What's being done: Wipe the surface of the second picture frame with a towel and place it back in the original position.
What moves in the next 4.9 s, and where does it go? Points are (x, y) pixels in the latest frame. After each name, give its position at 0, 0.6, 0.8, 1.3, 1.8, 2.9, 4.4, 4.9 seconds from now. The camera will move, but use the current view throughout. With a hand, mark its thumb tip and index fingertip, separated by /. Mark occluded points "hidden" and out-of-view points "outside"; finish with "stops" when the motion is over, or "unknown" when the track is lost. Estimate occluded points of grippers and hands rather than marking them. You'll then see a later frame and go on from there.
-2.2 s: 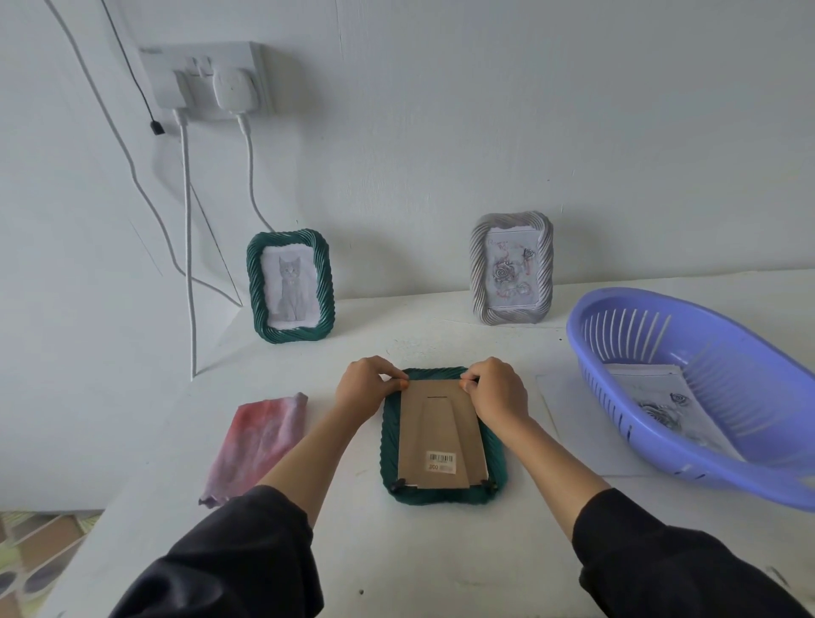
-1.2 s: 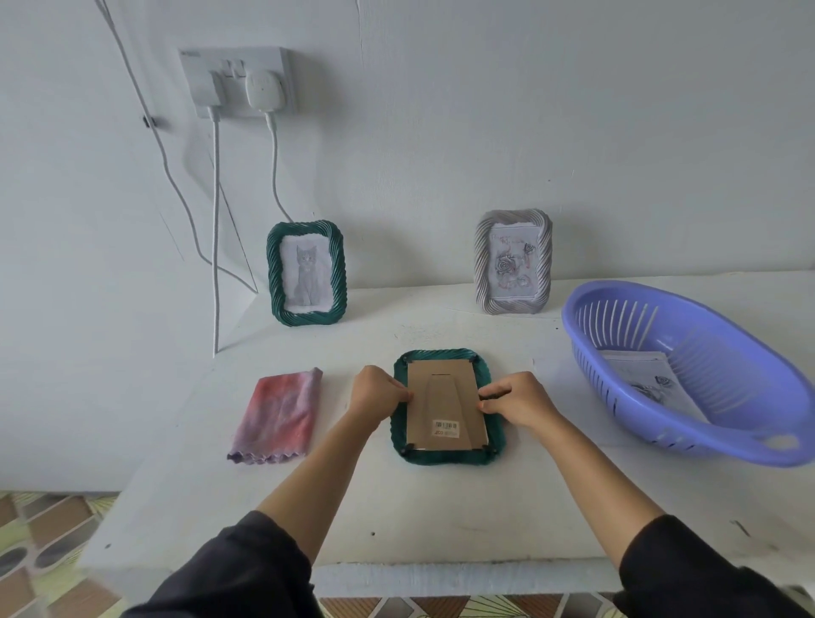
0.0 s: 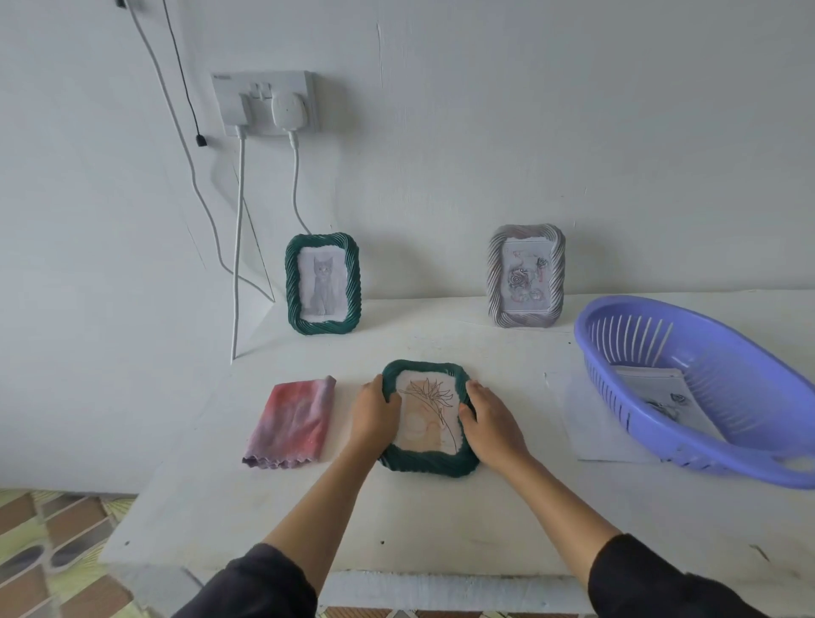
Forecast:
pink and purple towel: (292, 422) (292, 422) (294, 424) (372, 386) (446, 341) (456, 422) (469, 369) (372, 393)
left hand: (389, 393)/(389, 394) (342, 385)/(287, 362) (329, 401)/(281, 384) (389, 342)/(361, 351) (388, 385)/(386, 367) (388, 390)/(391, 370) (386, 353)/(389, 353) (367, 365)/(369, 373)
right hand: (462, 403)/(469, 377) (465, 402)/(471, 377) (466, 404)/(471, 378) (404, 358)/(412, 359) (460, 354)/(446, 328) (460, 427)/(433, 430) (465, 364)/(461, 348) (451, 374)/(454, 362)

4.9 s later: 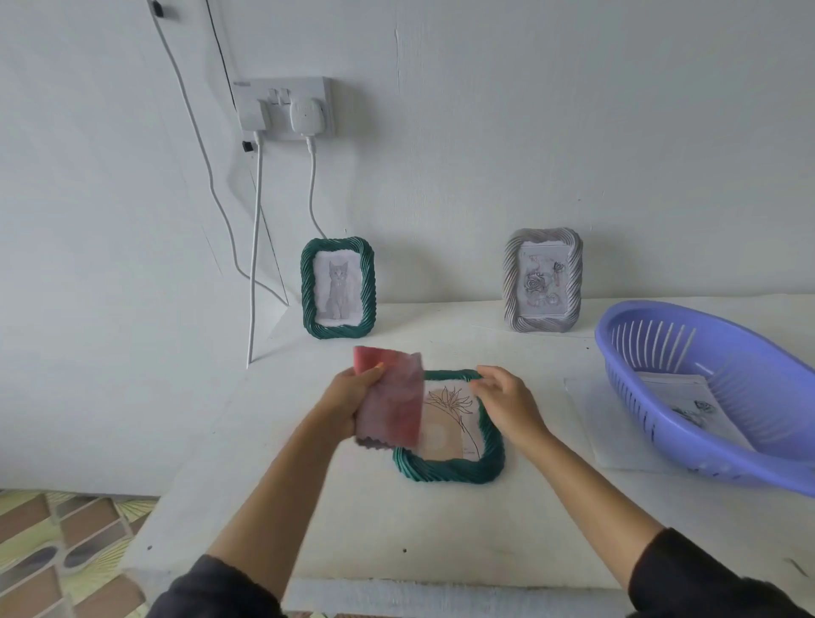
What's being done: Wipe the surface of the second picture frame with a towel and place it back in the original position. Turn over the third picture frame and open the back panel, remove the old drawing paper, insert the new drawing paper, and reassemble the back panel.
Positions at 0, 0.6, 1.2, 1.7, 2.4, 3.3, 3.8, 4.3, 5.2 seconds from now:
green picture frame with flower drawing: (448, 427) (448, 427) (450, 426) (449, 375) (438, 279) stops
pink and purple towel: (388, 398) (320, 424) (300, 423) stops
left hand: (386, 370)/(387, 378) (331, 383)/(309, 363) (414, 409)/(391, 413) (416, 374)/(410, 359) (411, 291)/(405, 277) (411, 305)/(402, 295) (410, 308)/(400, 296) (425, 295)/(421, 278) (511, 300)/(502, 256)
right hand: (470, 380)/(472, 367) (489, 408)/(491, 386) (489, 408)/(502, 410) (476, 379)/(482, 366) (459, 288)/(460, 279) (458, 313)/(459, 295) (457, 314)/(463, 298) (483, 325)/(501, 314) (571, 285)/(577, 237)

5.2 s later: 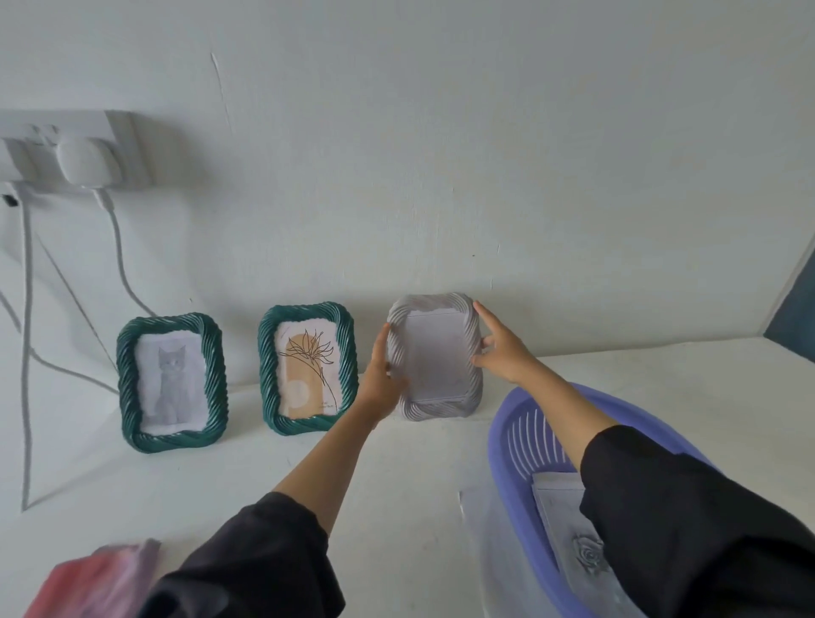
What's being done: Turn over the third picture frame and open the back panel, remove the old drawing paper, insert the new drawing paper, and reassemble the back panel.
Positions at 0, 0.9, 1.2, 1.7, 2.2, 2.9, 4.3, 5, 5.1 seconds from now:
silver-gray picture frame: (434, 356) (347, 466) (356, 547) (308, 590) (326, 605) stops
brown cardboard back panel: hidden hidden (391, 542) (308, 590) (326, 605) stops
drawing paper with small floral sketches: (434, 356) (347, 457) hidden hidden hidden hidden hidden hidden hidden
left hand: (401, 382)/(388, 326) (294, 489)/(304, 427) (295, 463)/(298, 437) (267, 538)/(278, 482) (264, 573)/(277, 553) (297, 504)/(304, 498) (289, 537)/(292, 525) outside outside
right hand: (469, 359)/(473, 300) (390, 447)/(392, 370) (336, 483)/(345, 422) (332, 518)/(324, 485) outside/(334, 553) (368, 500)/(364, 498) (378, 553)/(374, 548) outside outside

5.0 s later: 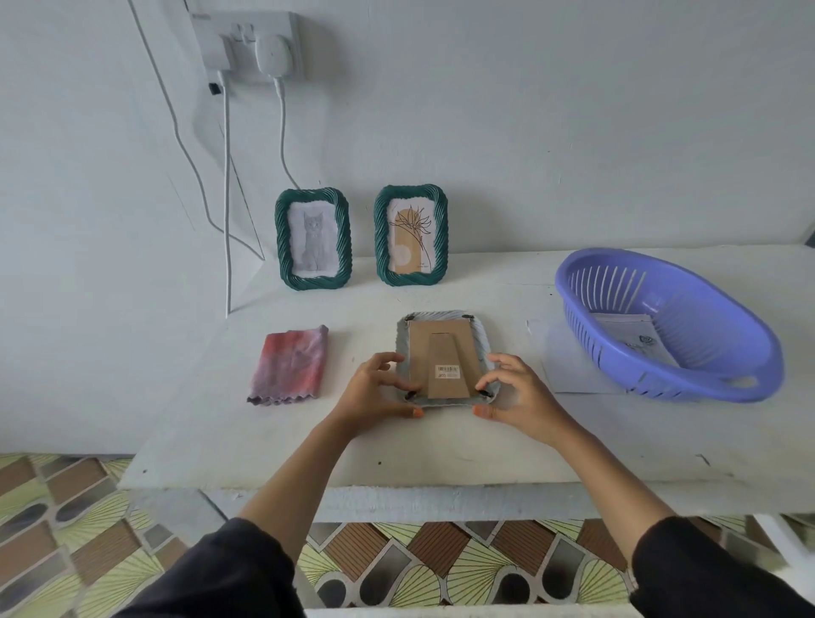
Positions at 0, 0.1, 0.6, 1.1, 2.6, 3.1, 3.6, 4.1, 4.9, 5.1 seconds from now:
brown cardboard back panel: (443, 361) (443, 361) (443, 361) (444, 362) (357, 354) stops
drawing paper with small floral sketches: hidden hidden hidden hidden (443, 360) (443, 360) (437, 362) (469, 327) (568, 353) (566, 359)
left hand: (419, 414)/(417, 388) (420, 415)/(419, 394) (416, 366)/(416, 354) (409, 348)/(410, 345) (324, 341)/(329, 337) (417, 345)/(408, 345) (415, 354)/(402, 347) (440, 319)/(445, 320) (544, 347)/(545, 346) (551, 347)/(539, 343)
right hand: (471, 412)/(474, 392) (472, 412)/(475, 393) (477, 384)/(478, 374) (475, 353)/(473, 343) (469, 356)/(467, 341) (470, 357)/(467, 342) (471, 352)/(468, 336) (574, 319)/(591, 286) (590, 326)/(587, 289) (576, 334)/(581, 305)

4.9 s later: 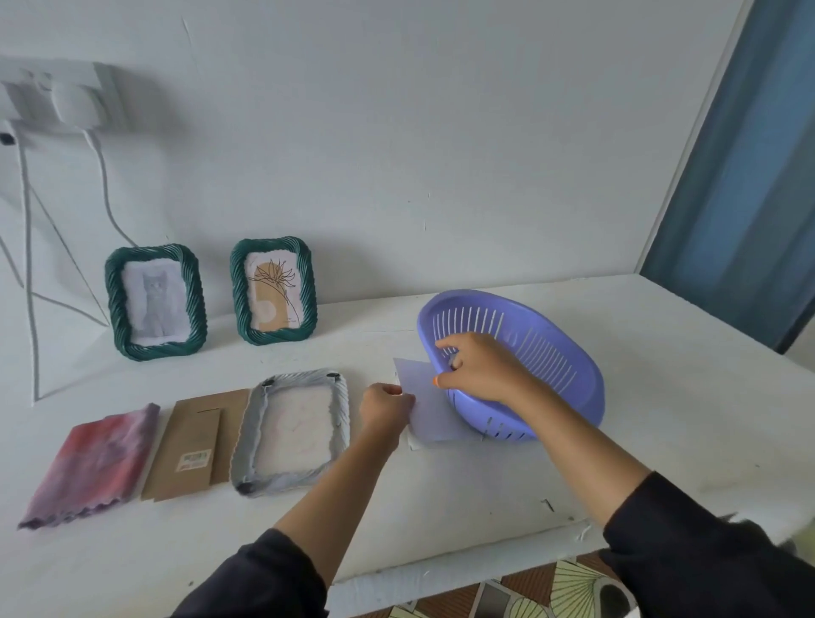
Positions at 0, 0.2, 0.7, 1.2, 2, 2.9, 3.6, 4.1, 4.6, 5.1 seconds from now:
brown cardboard back panel: (197, 443) (197, 443) (197, 443) (197, 443) (197, 443) (197, 443) (197, 443) (201, 442) (204, 438) (253, 399)
drawing paper with rose sketch: (498, 380) (498, 380) (485, 386) (488, 380) (357, 365) (291, 436) (286, 429) stops
left hand: (408, 400)/(407, 399) (414, 398)/(404, 395) (440, 340)/(429, 331) (441, 351)/(432, 337) (324, 364)/(343, 362) (269, 422)/(261, 402) (209, 413)/(191, 408) (213, 418)/(183, 404) (213, 421)/(178, 406) (251, 377)/(223, 351)
right hand: (434, 378)/(434, 339) (422, 388)/(432, 355) (487, 412)/(513, 395) (530, 368)/(527, 352) (370, 349)/(366, 331) (319, 429)/(323, 406) (319, 424)/(325, 402) (319, 421)/(324, 399) (320, 420)/(322, 398) (312, 387)/(315, 375)

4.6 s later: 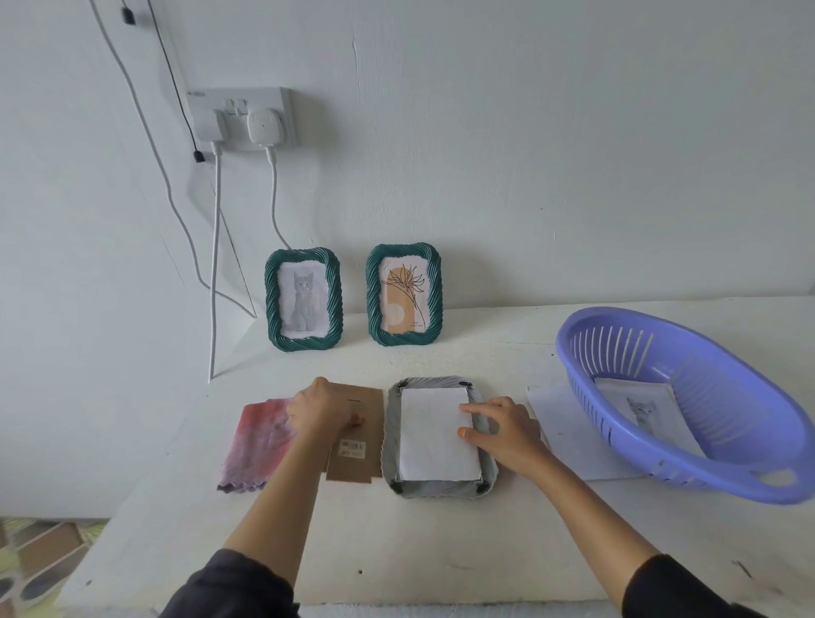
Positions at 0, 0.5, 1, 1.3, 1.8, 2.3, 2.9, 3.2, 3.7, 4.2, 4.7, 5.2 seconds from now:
brown cardboard back panel: (353, 432) (402, 401) (437, 426) (439, 427) (438, 433) stops
left hand: (358, 416)/(327, 398) (401, 379)/(370, 351) (437, 406)/(418, 407) (437, 408)/(413, 409) (431, 414)/(404, 411) (433, 418)/(400, 415) (402, 407)/(390, 402) (397, 449)/(398, 460) (401, 448)/(397, 439) (405, 483)/(403, 472) (413, 470)/(412, 467) (408, 469)/(401, 470)
right hand: (458, 429)/(457, 407) (458, 396)/(455, 383) (466, 423)/(463, 403) (468, 424)/(459, 405) (470, 426)/(467, 418) (465, 402)/(462, 408) (478, 419)/(481, 417) (476, 453)/(477, 458) (469, 462)/(470, 447) (469, 477)/(467, 463) (467, 467)/(473, 469) (473, 466)/(478, 475)

